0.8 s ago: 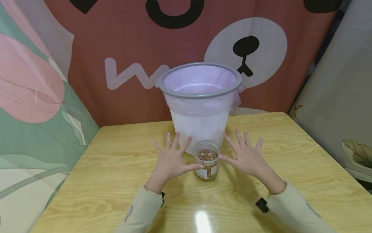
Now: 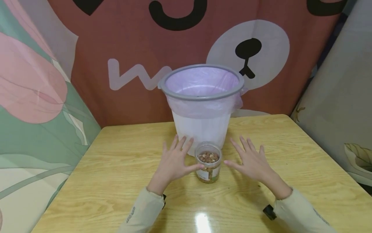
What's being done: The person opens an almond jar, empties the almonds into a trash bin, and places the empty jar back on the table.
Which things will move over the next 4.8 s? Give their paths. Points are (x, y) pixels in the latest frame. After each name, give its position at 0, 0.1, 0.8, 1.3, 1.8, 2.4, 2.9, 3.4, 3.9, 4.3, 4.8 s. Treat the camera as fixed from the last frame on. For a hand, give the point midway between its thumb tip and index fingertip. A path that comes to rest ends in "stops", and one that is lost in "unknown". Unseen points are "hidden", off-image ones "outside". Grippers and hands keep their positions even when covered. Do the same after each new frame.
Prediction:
left hand: (199, 152) (200, 151) (203, 153) (206, 154) (210, 154) stops
right hand: (230, 151) (231, 151) (227, 155) (226, 158) (217, 164) (212, 164) (210, 164) (209, 164) (208, 164) (209, 164) (212, 164)

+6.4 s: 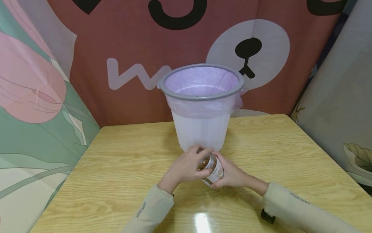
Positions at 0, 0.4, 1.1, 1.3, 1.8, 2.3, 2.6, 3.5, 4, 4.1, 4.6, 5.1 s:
left hand: (214, 160) (215, 158) (213, 157) (213, 157) (212, 156) (212, 156) (209, 153) stops

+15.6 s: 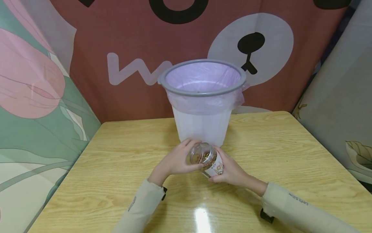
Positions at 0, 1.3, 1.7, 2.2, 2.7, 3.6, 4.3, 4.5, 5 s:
clear round jar lid: (199, 154) (190, 162) (188, 164) (185, 167) (181, 172) (183, 173) stops
left hand: (205, 154) (193, 161) (193, 164) (191, 167) (186, 170) (182, 176) (182, 178) stops

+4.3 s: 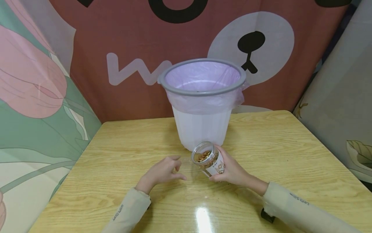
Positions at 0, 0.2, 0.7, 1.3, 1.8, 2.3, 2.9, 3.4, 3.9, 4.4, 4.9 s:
left hand: (182, 177) (182, 178) (181, 179) (181, 182) (181, 184) (182, 185) (183, 181) (186, 169) (185, 159) (178, 145) (175, 138)

